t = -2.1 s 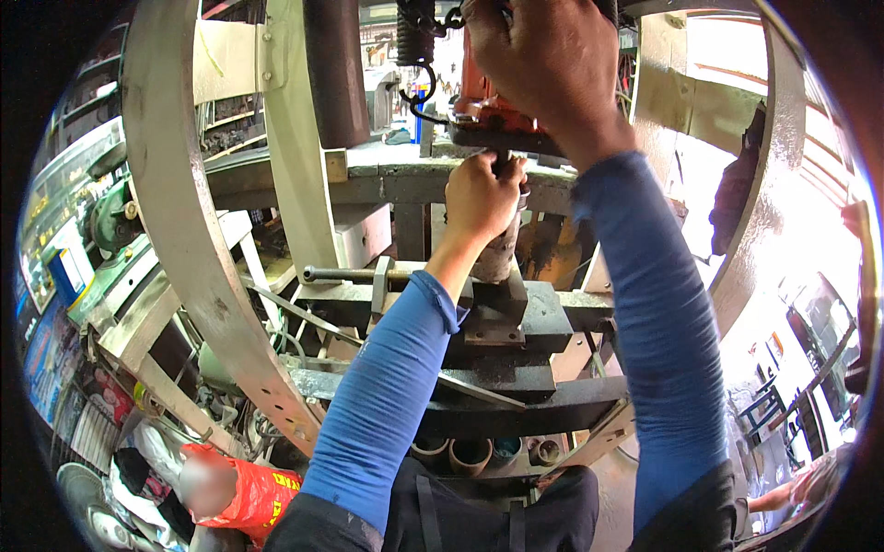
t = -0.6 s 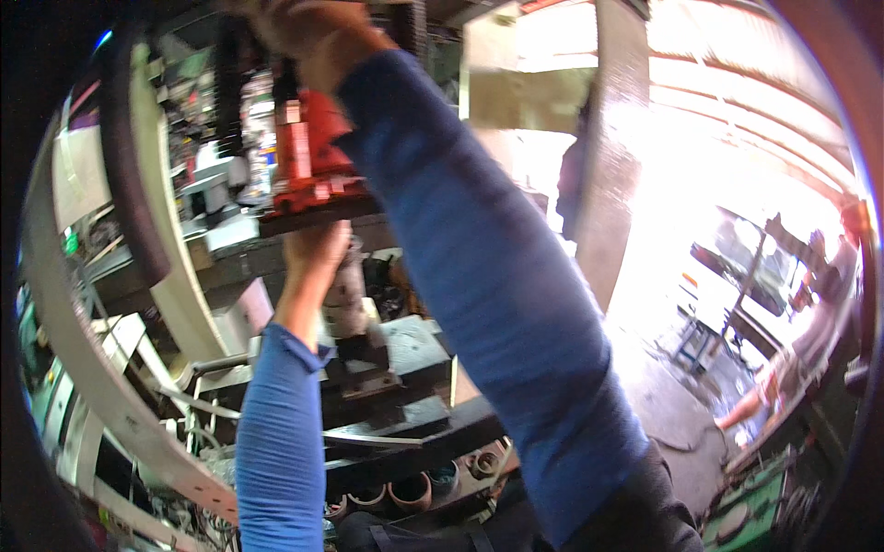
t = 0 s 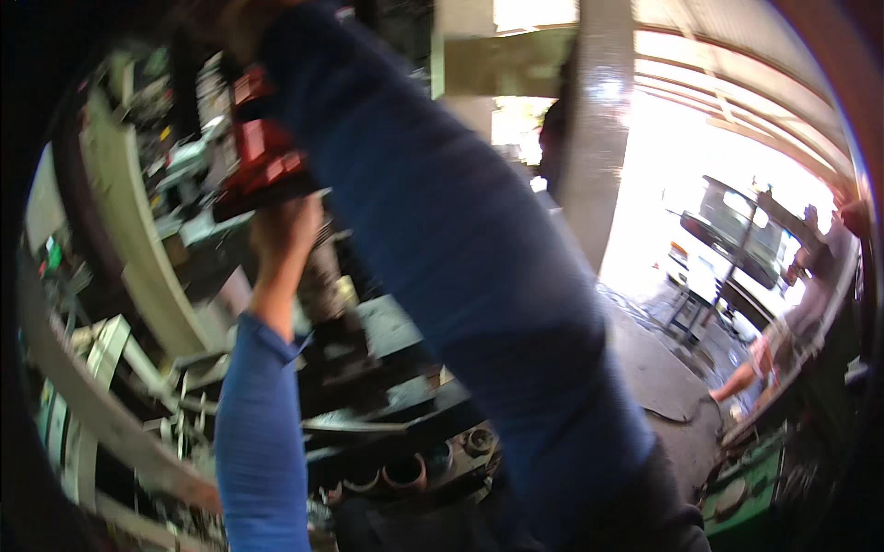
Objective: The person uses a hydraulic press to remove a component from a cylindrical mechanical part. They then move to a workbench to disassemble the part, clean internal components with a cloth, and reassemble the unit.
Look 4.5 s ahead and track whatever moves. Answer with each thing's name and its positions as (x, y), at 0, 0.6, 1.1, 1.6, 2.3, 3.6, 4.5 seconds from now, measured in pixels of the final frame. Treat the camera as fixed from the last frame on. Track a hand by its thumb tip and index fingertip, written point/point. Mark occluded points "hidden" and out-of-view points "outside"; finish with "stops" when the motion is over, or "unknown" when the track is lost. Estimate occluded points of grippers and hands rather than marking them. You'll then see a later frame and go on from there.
left hand: (308, 186)/(294, 171) (319, 169)/(305, 157) (332, 163)/(316, 164) (341, 177)/(332, 166) (334, 172)/(314, 190) (340, 179)/(330, 187) (347, 183)/(340, 198)
right hand: (200, 5)/outside (195, 0)/(215, 17) outside/(217, 19) (214, 11)/(248, 32) outside (212, 31)/(230, 49) outside

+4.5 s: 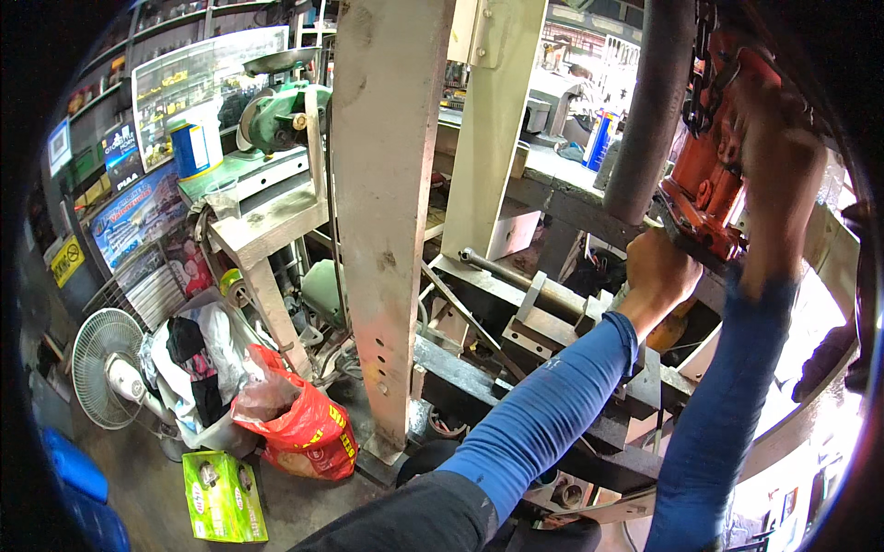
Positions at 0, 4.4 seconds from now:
left hand: (694, 243)/(680, 247) (678, 221)/(651, 221)
right hand: (753, 72)/(746, 75) (783, 207)/(774, 202)

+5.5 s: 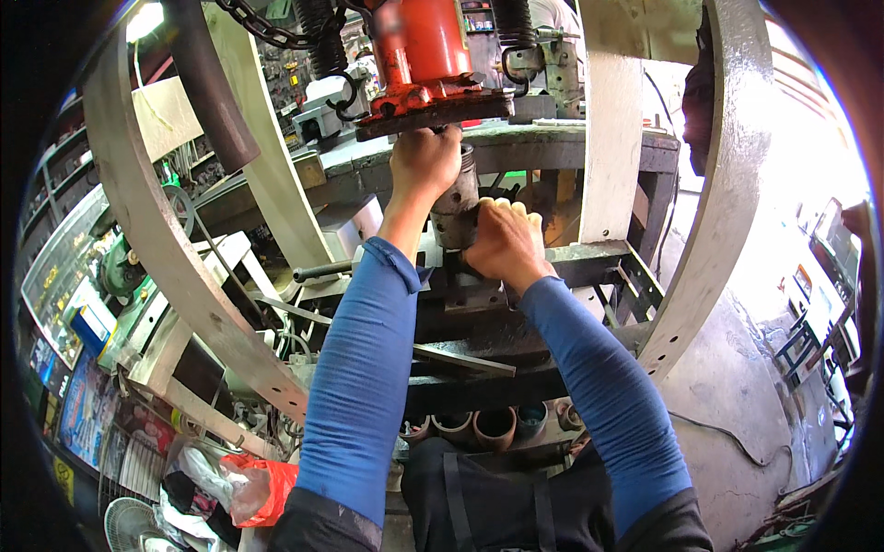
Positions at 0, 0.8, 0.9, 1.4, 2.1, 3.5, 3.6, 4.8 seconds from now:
cylindrical starter solenoid with terminal bolts: (460, 155) (350, 208) (354, 212) (347, 292) (644, 398) hidden hidden (682, 101)
grey metal sleeve with holes: (454, 210) (403, 216) (405, 216) (393, 260) (671, 378) hidden hidden (690, 91)
left hand: (449, 128)/(441, 135) (334, 190)/(341, 190) (328, 199)/(332, 202) (344, 272)/(365, 228) (627, 451)/(628, 412) (844, 267)/(853, 278) (837, 256)/(845, 276) (670, 135)/(674, 132)
right hand: (477, 244)/(487, 220) (458, 227)/(432, 194) (454, 222)/(427, 188) (443, 262)/(430, 195) (740, 365)/(723, 230) unknown

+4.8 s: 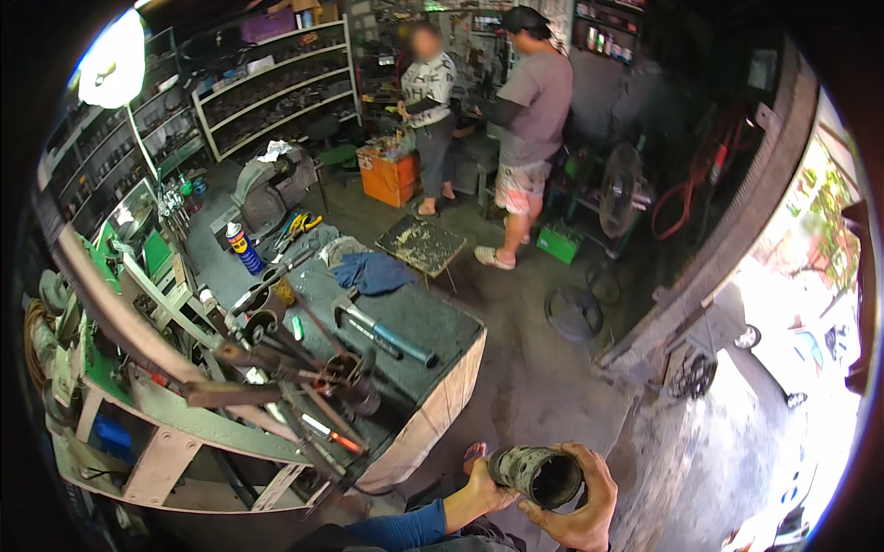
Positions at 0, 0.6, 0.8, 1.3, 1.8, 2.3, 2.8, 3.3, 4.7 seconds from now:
cylindrical starter solenoid with terminal bolts: (503, 466) (494, 330) (482, 305) (468, 280) (418, 280) (384, 271) (360, 266) (358, 232) (328, 231)
grey metal sleeve with holes: (541, 476) (592, 261) (566, 238) (469, 216) (393, 217) (302, 258) stops
left hand: (499, 450)/(521, 451) (480, 324)/(499, 313) (470, 304)/(484, 289) (454, 285)/(459, 265) (404, 288)/(404, 268) (376, 283)/(368, 267) (356, 281)/(345, 267) (355, 263)/(347, 250) (332, 262)/(327, 256)
right hand: (518, 507)/(562, 449) (590, 279)/(599, 252) (566, 254)/(569, 233) (479, 229)/(460, 212) (402, 227)/(380, 214) (312, 267)/(289, 259) (357, 224)/(327, 237) (370, 225)/(345, 225) (338, 220)/(317, 228)

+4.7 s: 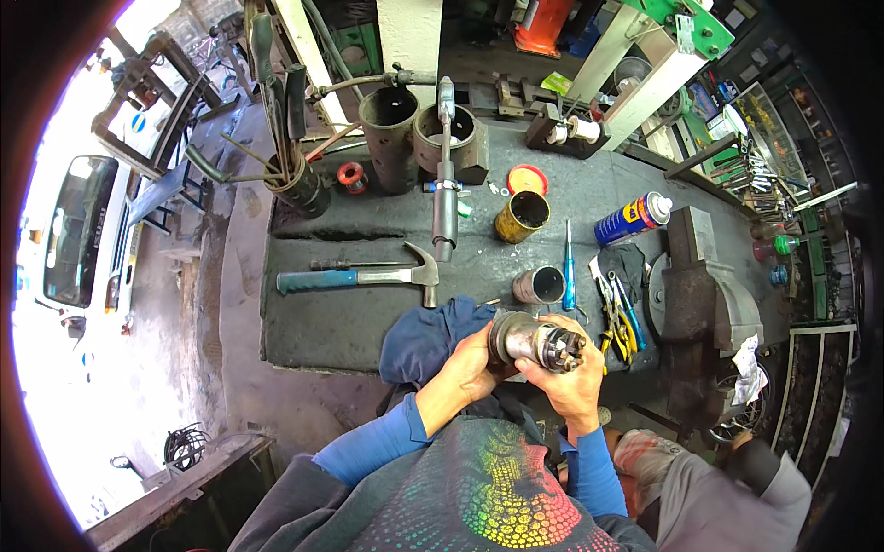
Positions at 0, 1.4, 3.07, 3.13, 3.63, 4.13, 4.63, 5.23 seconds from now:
cylindrical starter solenoid with terminal bolts: (535, 344) (554, 348) (499, 349) (500, 347) (493, 337) (501, 345) (506, 349) (493, 341)
left hand: (496, 316)/(516, 318) (474, 285)/(482, 269) (502, 358)/(493, 326) (502, 356)/(492, 324) (501, 352)/(494, 316) (507, 359)/(497, 317) (507, 359)/(502, 324) (503, 348)/(485, 316)
right hand: (517, 362)/(543, 323) (539, 366)/(565, 333) (502, 367)/(508, 331) (501, 364)/(507, 330) (493, 364)/(504, 328) (493, 370)/(506, 332) (497, 364)/(508, 337) (577, 339)/(580, 330)

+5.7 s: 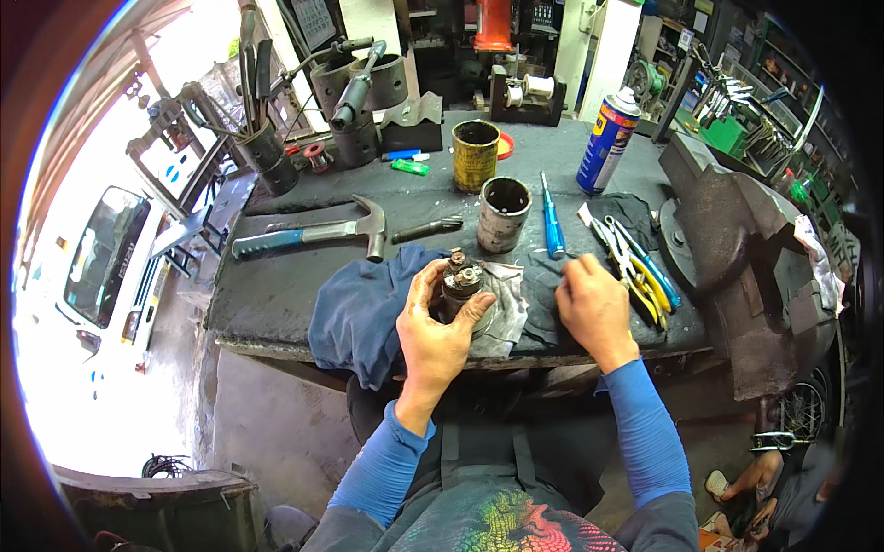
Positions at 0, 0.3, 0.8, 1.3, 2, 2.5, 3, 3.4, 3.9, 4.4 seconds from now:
cylindrical starter solenoid with terminal bolts: (461, 287) (463, 292) (462, 291) (463, 295) (467, 295) (465, 298) (465, 298) (464, 297) (468, 302) (464, 305)
thin flat metal blade: (561, 289) (561, 288) (535, 311) (525, 310) (518, 307) (508, 310) (507, 310) (520, 303) (511, 300) (512, 298)
left hand: (491, 295)/(453, 262) (494, 306)/(446, 262) (484, 303)/(435, 252) (469, 308)/(440, 248) (474, 313)/(451, 249) (472, 314)/(452, 251) (471, 318)/(451, 252) (471, 319)/(450, 253) (475, 324)/(454, 256) (461, 326)/(454, 260)
right hand: (566, 284)/(573, 280) (559, 301)/(560, 292) (528, 322)/(530, 314) (508, 323)/(508, 313) (503, 318)/(500, 310) (493, 316)/(490, 321) (490, 315)/(485, 324) (503, 308)/(505, 304) (492, 301)/(488, 311) (499, 304)/(491, 315)

